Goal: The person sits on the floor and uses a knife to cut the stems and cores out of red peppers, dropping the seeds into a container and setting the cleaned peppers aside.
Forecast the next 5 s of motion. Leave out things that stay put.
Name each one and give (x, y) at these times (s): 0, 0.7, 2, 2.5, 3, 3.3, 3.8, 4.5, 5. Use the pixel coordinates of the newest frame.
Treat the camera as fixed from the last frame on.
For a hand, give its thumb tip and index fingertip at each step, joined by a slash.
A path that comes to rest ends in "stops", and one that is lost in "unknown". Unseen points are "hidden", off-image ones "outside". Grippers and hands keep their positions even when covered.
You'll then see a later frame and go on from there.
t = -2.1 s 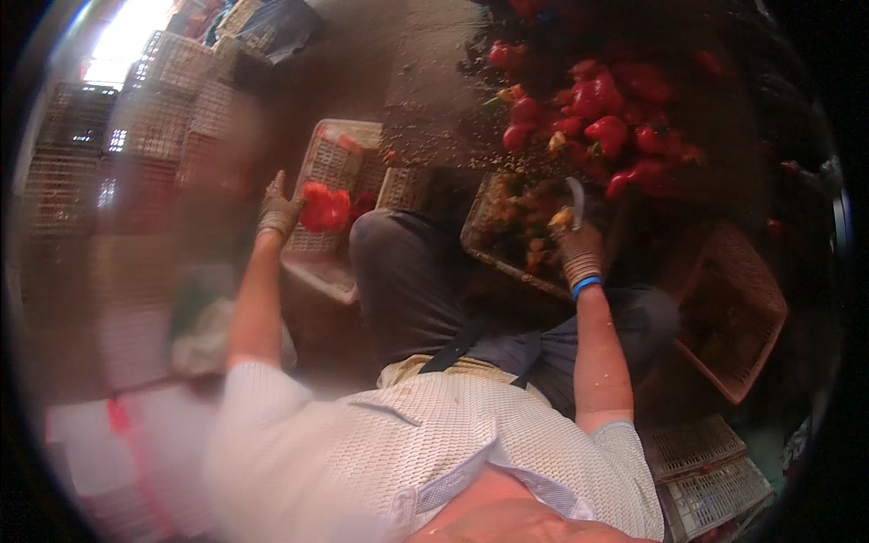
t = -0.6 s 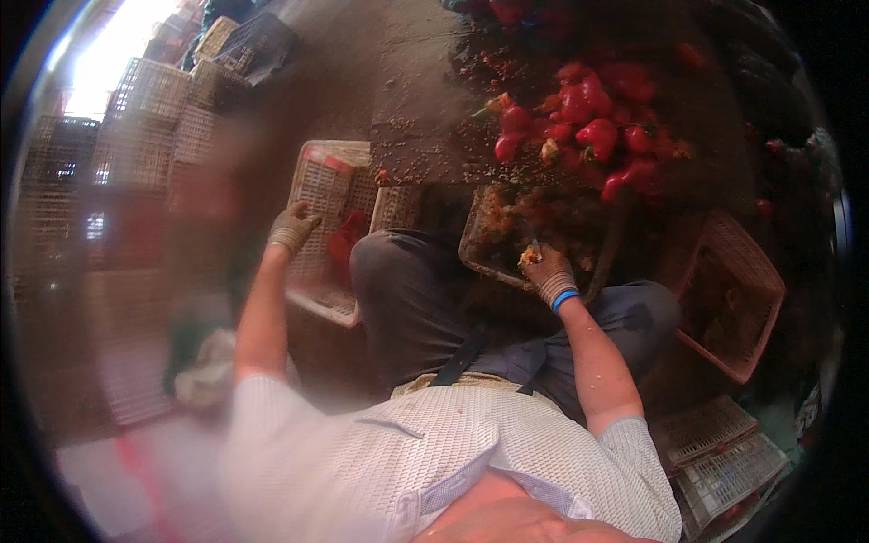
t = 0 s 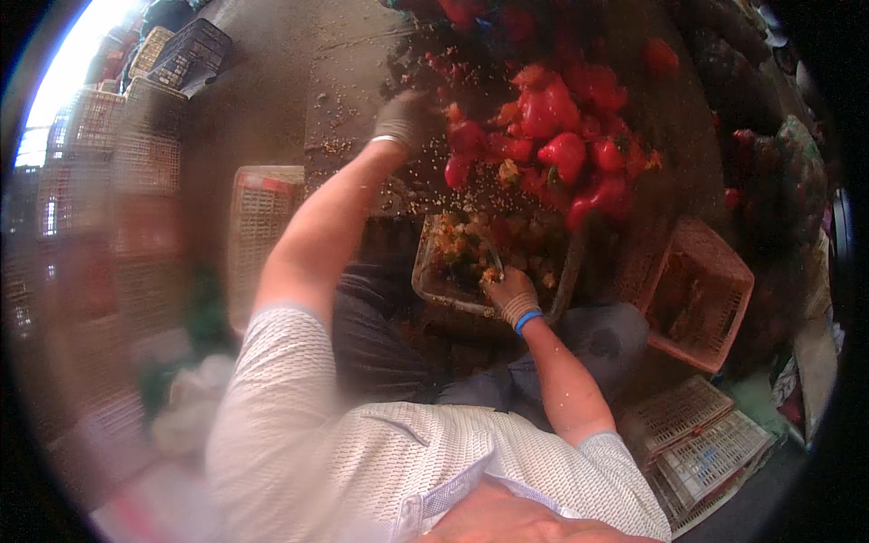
curved knife: (496, 261) (515, 249) (497, 249) (509, 255) (507, 251) (509, 256) (509, 256) (519, 254) (509, 253)
red pepper piece: (458, 170) (469, 146) hidden hidden hidden hidden hidden hidden hidden
red pepper piece: (467, 138) hidden hidden hidden (232, 239) hidden hidden hidden hidden
left hand: (440, 117)/(436, 106) (475, 174)/(473, 148) (364, 216)/(368, 192) (499, 150)/(501, 140) (240, 233)/(223, 216) (363, 180)/(362, 163) (490, 139)/(502, 130) (522, 202)/(528, 189) (531, 156)/(525, 146)
right hand: (484, 281)/(498, 279) (497, 273)/(515, 257) (486, 274)/(497, 265) (494, 274)/(508, 272) (490, 274)/(503, 267) (495, 273)/(509, 272) (498, 275)/(508, 278) (507, 271)/(520, 255) (495, 275)/(504, 275)

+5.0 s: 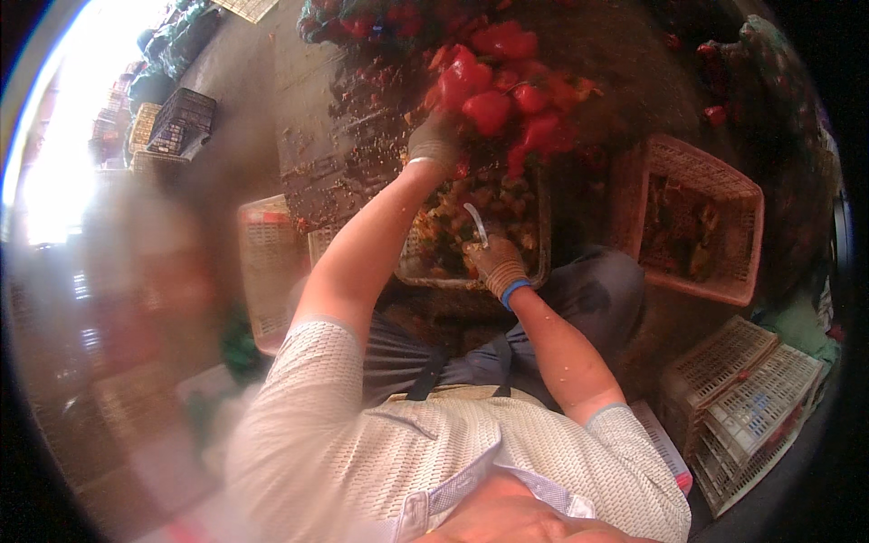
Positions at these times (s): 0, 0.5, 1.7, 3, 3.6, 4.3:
curved knife: (478, 224) (487, 226) (479, 228) (501, 198) (491, 206) (463, 218)
red pepper with green stem: (486, 111) (486, 111) (486, 111) (487, 112) (466, 224) (432, 210)
small red pepper scrap: (433, 99) (388, 120) hidden hidden hidden hidden
left hand: (466, 127)/(460, 120) (386, 115)/(392, 109) (443, 141)/(450, 121) (483, 118)/(477, 111) (448, 214)/(455, 201) (449, 210)/(430, 189)
right hand: (468, 247)/(480, 247) (475, 246)/(491, 249) (466, 249)/(481, 250) (480, 220)/(481, 229) (474, 233)/(476, 226) (448, 247)/(455, 214)

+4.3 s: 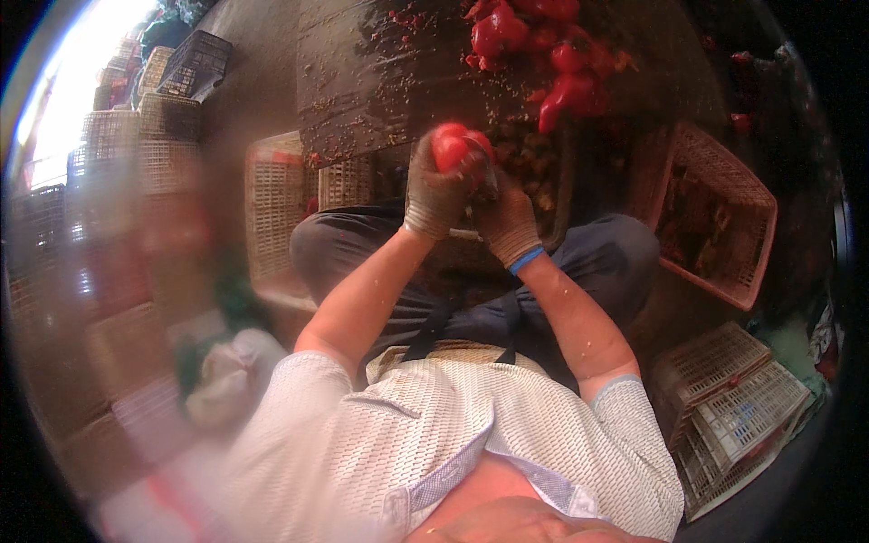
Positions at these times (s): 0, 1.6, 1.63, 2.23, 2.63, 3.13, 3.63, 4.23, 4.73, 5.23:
curved knife: (486, 166) (514, 169) (517, 170) (527, 161) (513, 176) (546, 148) (530, 160) (525, 167) (503, 172) (532, 175)
red pepper with green stem: (459, 149) (471, 193) (474, 192) (479, 157) (479, 187) (497, 153) (492, 186) (501, 210) (262, 232) hidden
left hand: (476, 153)/(457, 131) (464, 174)/(475, 168) (460, 167)/(479, 165) (465, 217)/(485, 189) (481, 207)/(489, 193) (455, 195)/(454, 166) (474, 175)/(482, 154) (489, 240)/(505, 219) (273, 239)/(245, 218) (515, 41)/(497, 12)
right hand: (468, 193)/(479, 161) (485, 205)/(483, 185) (487, 203)/(486, 178) (499, 172)/(487, 174) (488, 192)/(489, 190) (516, 164)/(526, 150) (495, 197)/(497, 178) (515, 204)/(503, 196) (497, 197)/(481, 204) (508, 191)/(508, 201)

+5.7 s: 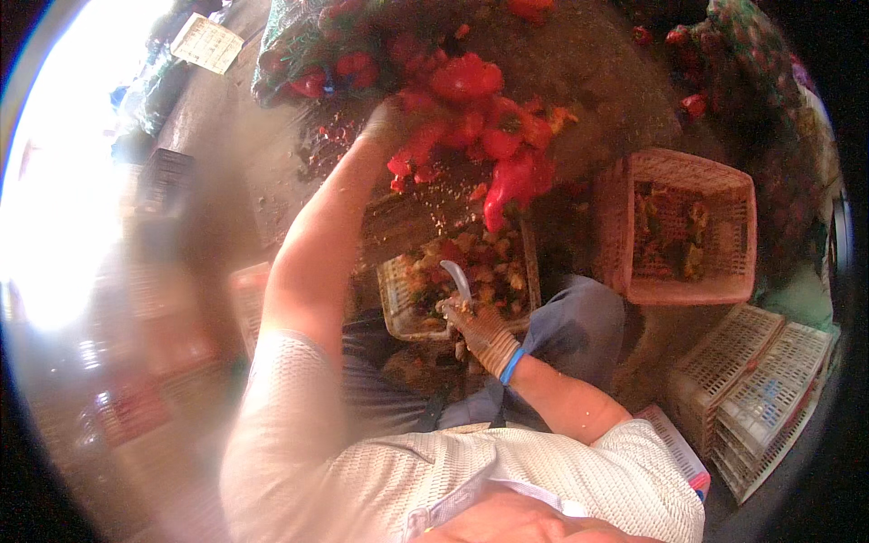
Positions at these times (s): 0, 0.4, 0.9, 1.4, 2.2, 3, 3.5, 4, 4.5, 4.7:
curved knife: (460, 281) (486, 266) (492, 275) (458, 279) (498, 285) (504, 281) (498, 263) (525, 264) (547, 258) (532, 265)
large red pepper: (420, 134) (368, 210) (455, 287) (445, 308) (470, 317) (477, 330) (481, 297) (500, 295) (519, 288) (504, 294)
large red pepper half: hidden hidden hidden hidden hidden hidden (352, 235) (359, 234) (348, 242) (347, 283)
left hand: (439, 103)/(429, 97) (333, 193)/(361, 180) (443, 303)/(444, 282) (433, 275)/(448, 275) (459, 314)/(455, 296) (458, 338)/(460, 330) (331, 238)/(333, 214) (358, 243)/(346, 235) (329, 263)/(344, 234) (314, 284)/(338, 247)
right hand: (444, 307)/(445, 305) (461, 294)/(463, 294) (462, 324)/(462, 306) (432, 331)/(437, 304) (476, 325)/(473, 299) (488, 332)/(479, 310) (470, 328)/(471, 291) (518, 290)/(497, 286) (536, 279)/(518, 275) (521, 283)/(496, 276)

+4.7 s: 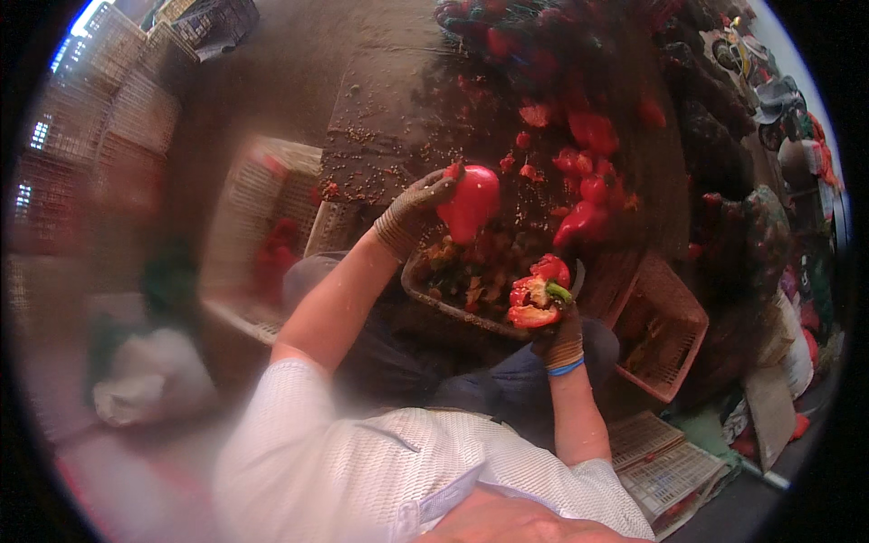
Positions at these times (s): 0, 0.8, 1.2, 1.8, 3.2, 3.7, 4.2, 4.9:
curved knife: (578, 280) (557, 268) (574, 267) (542, 266) hidden (588, 250) (562, 257) (564, 256)
large red pepper: (539, 293) (521, 290) (543, 271) (520, 269) (270, 209) hidden hidden hidden
small round red pepper: (595, 189) (595, 189) (595, 189) (595, 189) (595, 189) (595, 189) (590, 160) (518, 270)
left hand: (451, 180)/(471, 170) (291, 265)/(286, 245) (531, 273)/(522, 262) (514, 284)/(518, 264) (270, 222)/(259, 201) (531, 196)/(524, 184) (593, 169)/(589, 157) (531, 283)/(516, 247)
right hand: (566, 288)/(540, 276) (543, 281)/(520, 274) (548, 274)/(566, 248) (516, 285)/(527, 253) (559, 268)/(531, 258) (575, 257)/(572, 235) (542, 269)/(536, 262) (537, 278)/(534, 266)

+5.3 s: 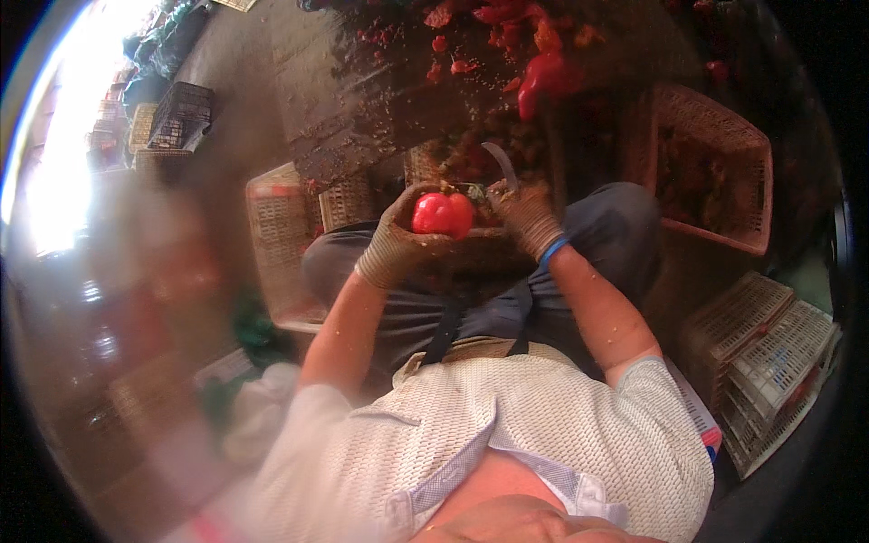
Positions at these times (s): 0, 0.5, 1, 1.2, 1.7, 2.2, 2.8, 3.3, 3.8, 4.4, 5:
curved knife: (505, 166) (496, 171) (490, 169) (478, 166) (503, 159) (512, 167) (571, 127) (530, 133) (534, 147) (536, 120) (514, 147)
small round red pepper: (443, 214) (461, 185) (474, 167) (453, 138) (461, 169) (485, 178) (531, 168) (498, 181) (508, 172) (507, 157) (498, 180)
small red pepper half: hidden hidden hidden hidden hidden hidden (427, 156) (296, 272) hidden hidden hidden
left hand: (455, 241)/(440, 185) (477, 198)/(447, 150) (489, 179)/(455, 125) (461, 134)/(437, 117) (438, 140)/(461, 146) (480, 155)/(476, 154) (402, 142)/(438, 147) (280, 254)/(269, 244) (497, 216)/(497, 164) (483, 186)/(474, 147) (504, 219)/(508, 194)
right hand: (489, 192)/(494, 190) (495, 196)/(495, 184) (485, 196)/(486, 181) (472, 191)/(472, 179) (488, 197)/(493, 162) (485, 203)/(489, 152) (535, 186)/(535, 152) (508, 182)/(497, 168) (503, 181)/(500, 167) (505, 159)/(494, 141) (488, 195)/(485, 165)

